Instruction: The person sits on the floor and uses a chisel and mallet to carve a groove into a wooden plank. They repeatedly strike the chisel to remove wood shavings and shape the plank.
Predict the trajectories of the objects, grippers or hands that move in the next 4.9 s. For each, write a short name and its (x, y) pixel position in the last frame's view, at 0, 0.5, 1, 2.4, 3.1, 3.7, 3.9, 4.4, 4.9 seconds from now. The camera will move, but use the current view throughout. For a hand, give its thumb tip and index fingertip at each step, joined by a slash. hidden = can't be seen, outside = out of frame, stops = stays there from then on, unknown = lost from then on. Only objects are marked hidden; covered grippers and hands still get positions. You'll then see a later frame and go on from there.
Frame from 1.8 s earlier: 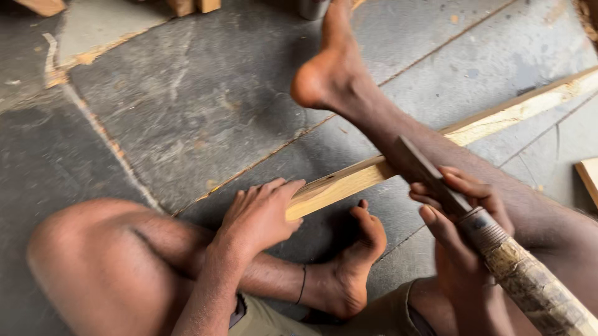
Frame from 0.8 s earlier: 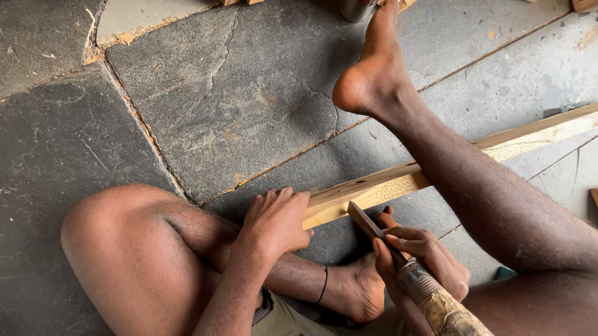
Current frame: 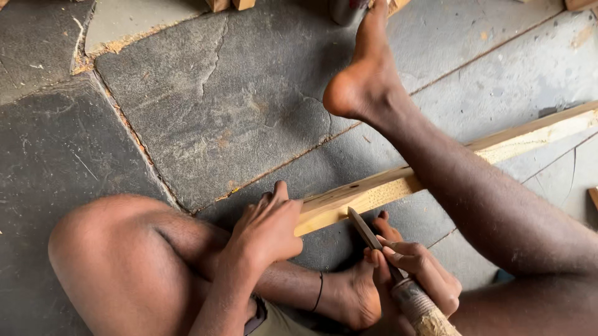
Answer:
chisel with wooden handle: (409, 295) (410, 281) (429, 309) (402, 282) (403, 293) (433, 304) (401, 290) (426, 287) (429, 291)
left hand: (285, 232)/(294, 208) (287, 229)/(300, 206) (286, 228)/(300, 194) (287, 226)/(303, 193) (296, 234)/(300, 190) (299, 234)/(299, 189) (301, 237)/(301, 191) (301, 237)/(300, 193) (300, 235)/(301, 196)
right hand: (350, 45)/(369, 15) (345, 65)/(358, 8) (343, 71)/(355, 22) (328, 76)/(356, 21) (337, 77)/(354, 22) (346, 77)/(356, 22) (345, 76)/(358, 24) (350, 77)/(359, 28) (343, 85)/(357, 34)

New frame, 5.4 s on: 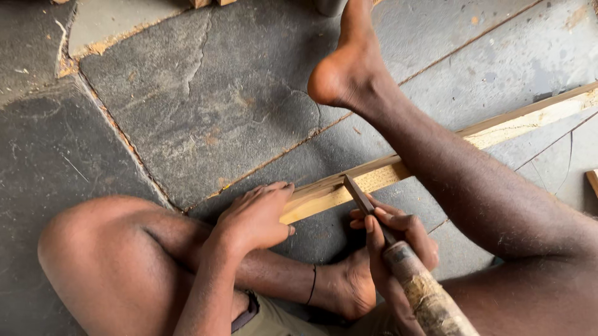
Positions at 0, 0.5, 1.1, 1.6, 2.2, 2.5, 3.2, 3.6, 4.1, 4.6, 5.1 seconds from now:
chisel with wooden handle: (400, 257) (437, 296) (405, 271) (454, 317) (407, 279) (411, 274) (427, 274) (404, 256) (412, 255) (454, 301) (417, 272)
right hand: (333, 149)/(367, 105) (399, 228)/(409, 216) (383, 233)/(395, 229) (409, 244)/(417, 228) (382, 236)/(389, 235) (392, 235)/(397, 234) (397, 233)/(406, 225) (379, 225)/(390, 222) (387, 224)/(398, 221) (414, 235)/(423, 227) (399, 233)/(406, 232)

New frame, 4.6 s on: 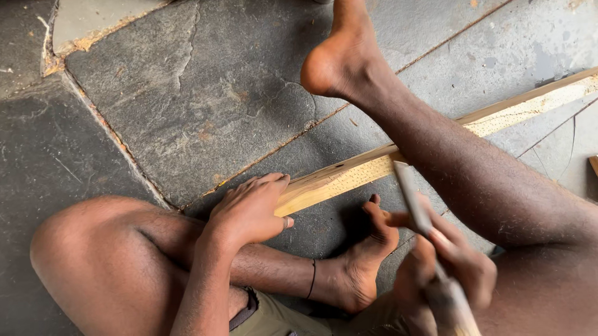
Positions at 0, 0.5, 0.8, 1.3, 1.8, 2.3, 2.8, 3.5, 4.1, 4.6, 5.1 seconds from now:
chisel with wooden handle: (445, 294) (409, 266) (431, 281) (402, 259) (433, 281) (445, 290) outside outside (445, 282) (474, 311) (448, 280)
long narrow wooden plank: (383, 162) (391, 159) (388, 160) (389, 161) (388, 157) (382, 163) (390, 184) (380, 186) (362, 179) (380, 180) (374, 175)
left hand: (290, 223)/(283, 180) (290, 223)/(285, 182) (289, 222)/(285, 179) (290, 221)/(286, 180) (288, 220)/(286, 180) (287, 221)/(286, 194) (283, 236)/(294, 215) (305, 239)/(295, 213) (305, 237)/(302, 187) (287, 235)/(304, 205) (291, 226)/(306, 209)
right hand: (404, 229)/(413, 221) (390, 227)/(397, 226) (394, 219)/(403, 207) (373, 218)/(382, 215) (378, 222)/(387, 218) (414, 235)/(427, 231) (426, 326)/(458, 332) (365, 276)/(388, 272) (397, 237)/(422, 224) (425, 255)/(454, 242) (403, 237)/(428, 225)

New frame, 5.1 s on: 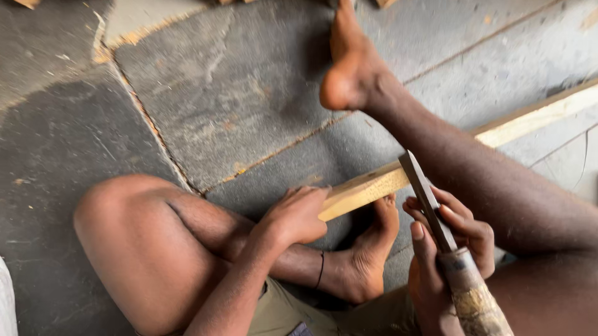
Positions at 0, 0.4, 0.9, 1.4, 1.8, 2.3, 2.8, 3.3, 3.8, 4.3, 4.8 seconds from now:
chisel with wooden handle: (459, 266) (413, 266) (409, 266) (405, 273) (410, 277) (404, 272) (411, 271) (436, 293) (408, 263) (403, 270) (436, 299)
left hand: (312, 220)/(325, 206) (307, 234)/(313, 185) (316, 242)/(318, 181) (318, 239)/(316, 186) (319, 236)/(317, 186) stops
right hand: (419, 228)/(441, 218) (380, 232)/(392, 232) (370, 234)/(388, 233) (375, 233)/(390, 240) (377, 234)/(387, 241) (372, 226)/(384, 231) (379, 233)/(389, 230) (392, 232)/(400, 218) (379, 234)/(389, 231) (376, 226)/(386, 224) (377, 236)/(386, 230)

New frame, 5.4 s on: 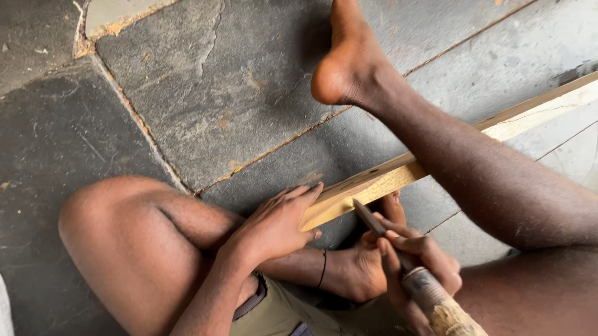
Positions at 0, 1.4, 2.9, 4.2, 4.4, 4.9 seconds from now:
chisel with wooden handle: (420, 283) (420, 279) (421, 267) (424, 279) (427, 264) (441, 259)
long narrow wooden plank: (406, 170) (404, 173) (406, 167) (405, 158) (411, 153) (405, 153)
left hand: (319, 233)/(317, 180) (318, 235)/(318, 181) (310, 227)/(320, 180) (314, 205)/(298, 186) (310, 201)/(298, 175) (301, 206)/(300, 175)
right hand: (393, 239)/(401, 240) (378, 234)/(392, 221) (382, 227)/(395, 223) (385, 233)/(401, 226) (388, 223)/(402, 220) (403, 213)/(415, 217)

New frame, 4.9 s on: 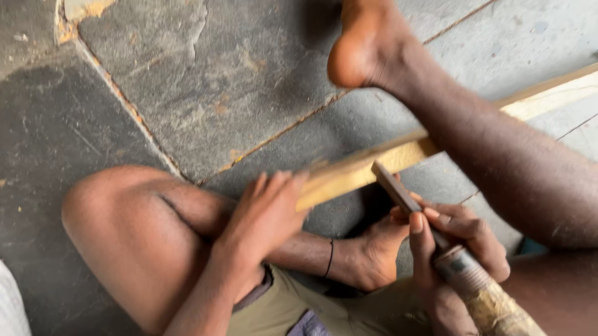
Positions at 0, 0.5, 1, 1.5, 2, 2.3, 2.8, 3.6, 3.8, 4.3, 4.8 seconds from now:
chisel with wooden handle: (458, 266) (436, 263) (467, 310) (444, 274) (428, 263) (425, 259) (431, 255) (439, 256) (423, 258) (417, 263) (456, 276)
long narrow wooden plank: (417, 147) (419, 147) (413, 154) (418, 148) (415, 154) (417, 150) (415, 153) (416, 158) (419, 157) (412, 163) (421, 175)
left hand: (305, 204)/(304, 171) (307, 203)/(307, 175) (304, 209)/(306, 178) (306, 205)/(307, 175) (307, 205)/(308, 175) (306, 205)/(310, 174) (305, 209)/(307, 176) (305, 211)/(309, 181) (305, 210)/(309, 180) (306, 214)/(310, 183) (308, 229)/(309, 190)
right hand: (416, 216)/(429, 220) (404, 223)/(420, 228) (414, 228)/(424, 227) (415, 225)/(424, 225) (354, 119)/(371, 100) (333, 57)/(345, 26) (328, 63)/(341, 10) (328, 65)/outside (335, 54)/outside (329, 42)/outside outside

